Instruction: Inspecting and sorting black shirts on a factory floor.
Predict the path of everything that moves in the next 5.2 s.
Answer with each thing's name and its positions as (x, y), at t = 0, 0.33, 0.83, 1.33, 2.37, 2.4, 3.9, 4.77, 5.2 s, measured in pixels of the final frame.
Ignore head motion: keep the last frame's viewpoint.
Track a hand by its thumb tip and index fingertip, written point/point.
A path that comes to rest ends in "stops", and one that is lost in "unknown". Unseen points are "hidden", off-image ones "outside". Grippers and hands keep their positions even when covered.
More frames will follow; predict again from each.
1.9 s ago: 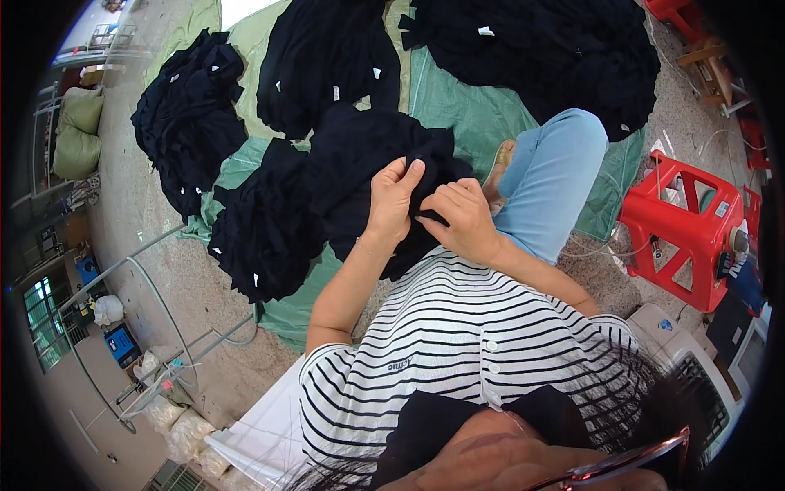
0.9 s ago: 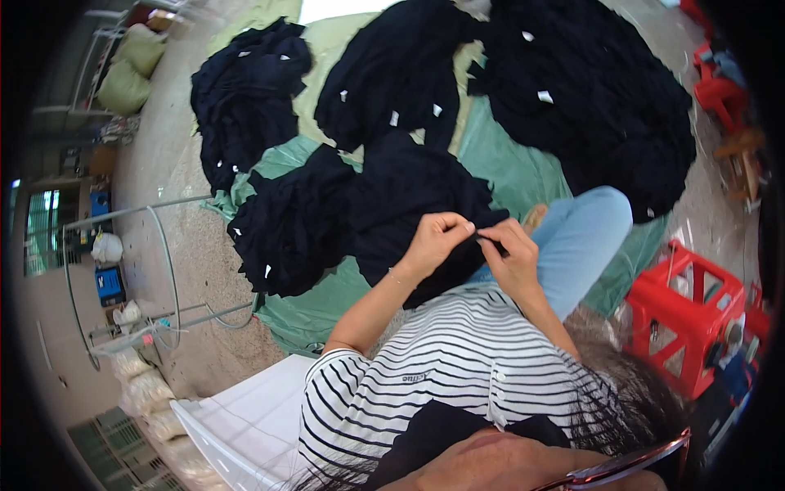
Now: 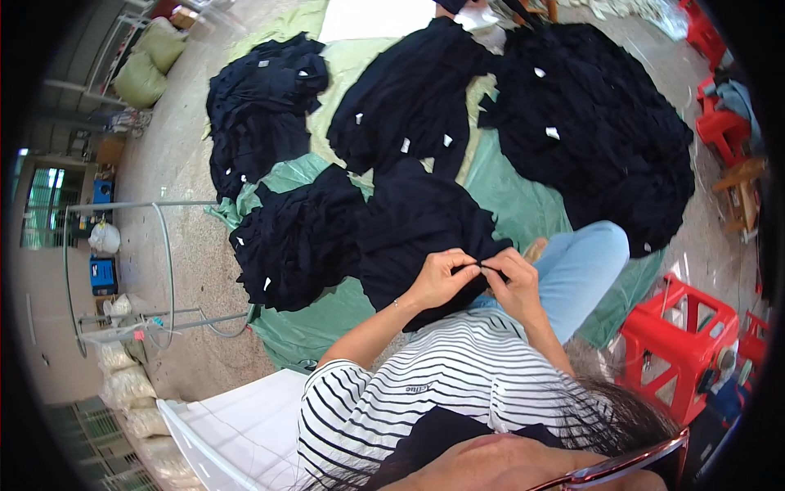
left hand: (476, 269)/(475, 266) (470, 270)/(471, 265) (465, 263)/(465, 264) (479, 240)/(478, 250) (477, 248)/(479, 252) (476, 249)/(479, 253) (464, 251)/(467, 258) (473, 267)/(455, 274) (470, 280)/(448, 279)
right hand: (489, 269)/(490, 263) (484, 267)/(485, 263) (474, 269)/(476, 272) (466, 285)/(473, 275) (487, 273)/(490, 265) (484, 278)/(488, 269) (474, 287)/(478, 278) (483, 281)/(485, 270) (483, 284)/(485, 275)

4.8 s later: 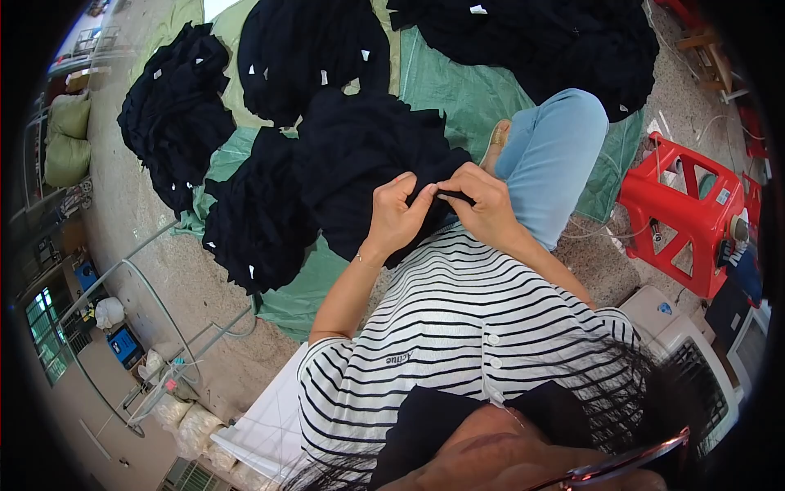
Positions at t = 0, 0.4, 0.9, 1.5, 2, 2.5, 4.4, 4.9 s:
black buttoned shirt: (395, 182) (394, 183) (402, 186) (539, 238) (137, 152) hidden hidden hidden
black buttoned shirt: hidden hidden hidden (353, 181) (353, 181) (353, 181) (367, 173) (381, 180)
left hand: (432, 184)/(415, 198) (433, 199)/(409, 206) (432, 187)/(435, 191) (443, 253)/(446, 179) (74, 155)/(51, 161) (337, 167)/(337, 166) (270, 176)/(241, 156) (361, 118)/(362, 114)
right hand: (448, 196)/(445, 184) (450, 199)/(447, 189) (440, 183)/(442, 193) (703, 269)/(682, 250) (548, 97)/(543, 95) (454, 158)/(437, 138) (494, 68)/(498, 72) (408, 110)/(398, 102)

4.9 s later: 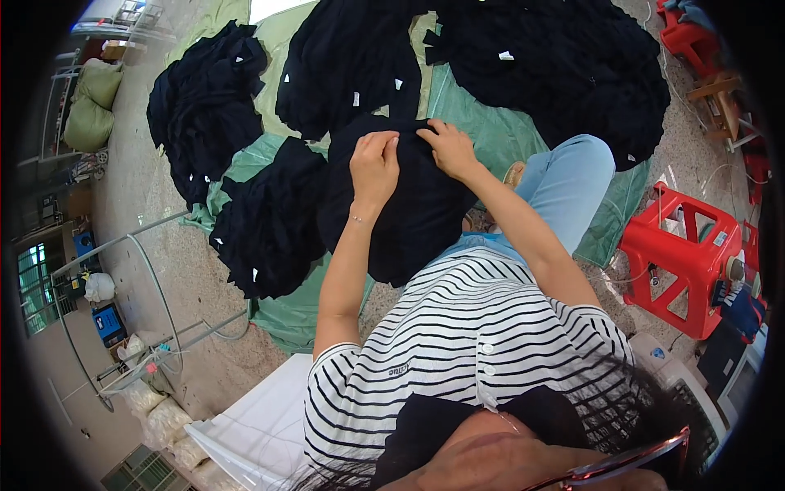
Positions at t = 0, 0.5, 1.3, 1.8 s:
black buttoned shirt: (402, 199) (405, 192) (405, 193) (415, 187)
left hand: (393, 138)/(395, 135) (426, 149)/(429, 154) (441, 197)/(441, 201) (432, 196)/(433, 202)
right hand: (434, 140)/(426, 131) (458, 126)/(458, 119) (456, 213)/(458, 204) (445, 212)/(450, 204)

